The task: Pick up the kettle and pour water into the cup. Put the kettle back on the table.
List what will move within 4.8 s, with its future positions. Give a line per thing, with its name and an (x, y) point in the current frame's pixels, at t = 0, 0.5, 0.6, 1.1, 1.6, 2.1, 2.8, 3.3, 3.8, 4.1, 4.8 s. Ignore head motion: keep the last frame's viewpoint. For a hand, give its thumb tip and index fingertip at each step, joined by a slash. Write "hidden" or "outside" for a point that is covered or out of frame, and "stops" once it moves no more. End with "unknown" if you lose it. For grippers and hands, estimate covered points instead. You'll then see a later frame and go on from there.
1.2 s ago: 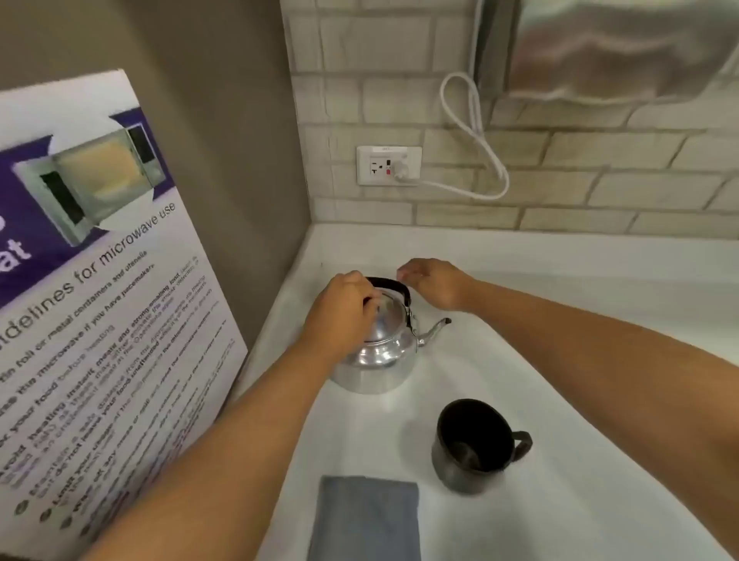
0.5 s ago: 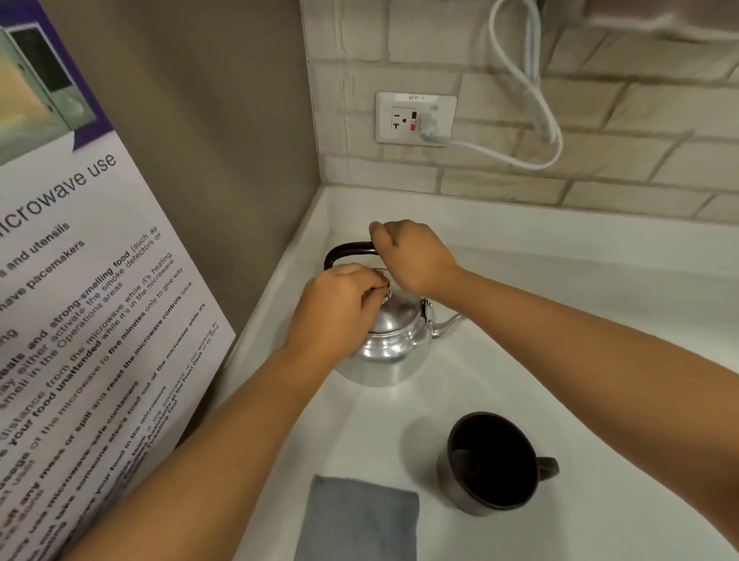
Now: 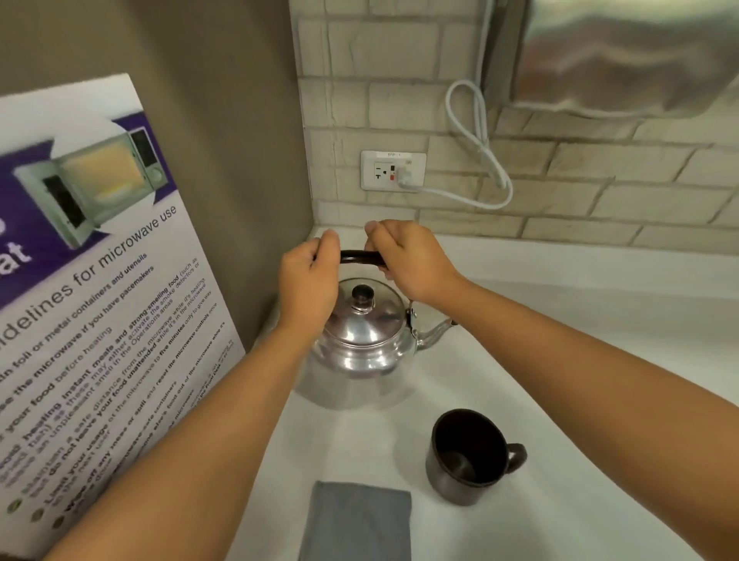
silver kettle with black handle: (359, 344) (345, 375) (342, 391) (331, 414) (338, 396) (328, 386) (327, 364) (327, 382) (350, 397) (368, 343) (361, 352)
left hand: (333, 233)/(323, 271) (317, 265)/(311, 310) (318, 280)/(314, 326) (347, 301)/(327, 347) (385, 288)/(357, 327) (390, 273)/(364, 314) (412, 251)/(377, 282) (384, 269)/(354, 306) (355, 268)/(330, 307) (334, 198)/(310, 226) (341, 268)/(329, 289)
right hand: (370, 220)/(373, 260) (529, 386)/(511, 420) (517, 407)/(515, 447) (506, 415)/(516, 457) (504, 413)/(512, 450) (505, 414)/(515, 453) (505, 415)/(514, 456) (506, 415)/(512, 452) (507, 410)/(505, 449) (508, 409)/(509, 450) (381, 251)/(389, 265)

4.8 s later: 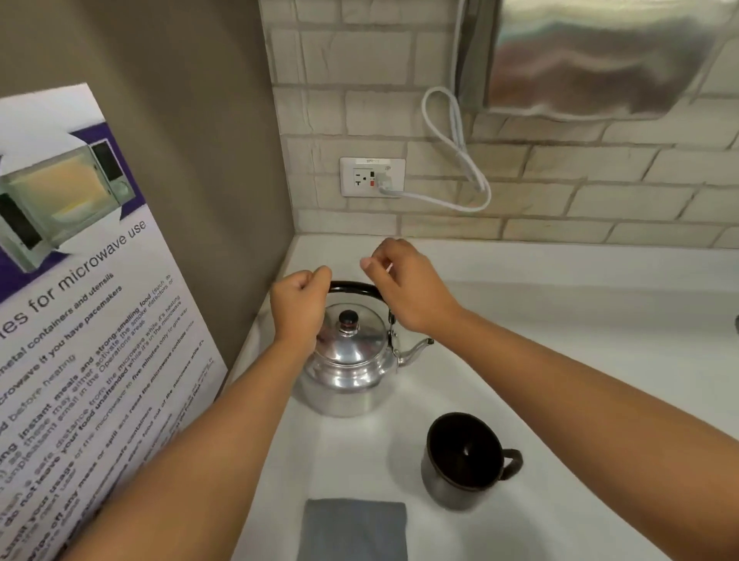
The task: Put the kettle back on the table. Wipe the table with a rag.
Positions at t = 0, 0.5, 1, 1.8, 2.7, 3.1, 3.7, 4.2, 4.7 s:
folded gray rag: (354, 532) (354, 532) (354, 532) (361, 539) (352, 446) outside (542, 512) (552, 433) (553, 512)
left hand: (325, 276)/(313, 298) (322, 257)/(319, 295) (341, 277)/(318, 303) (390, 556)/(375, 508) (386, 473)/(372, 427) outside (387, 502)/(388, 464) (395, 494)/(381, 449) (394, 496)/(380, 450)
right hand: (365, 258)/(373, 272) (354, 269)/(373, 294) (356, 283)/(377, 310) (537, 480)/(535, 453) outside/(503, 501) outside/(515, 509) outside/(554, 493) (546, 458)/(535, 412) (547, 558)/(534, 489)

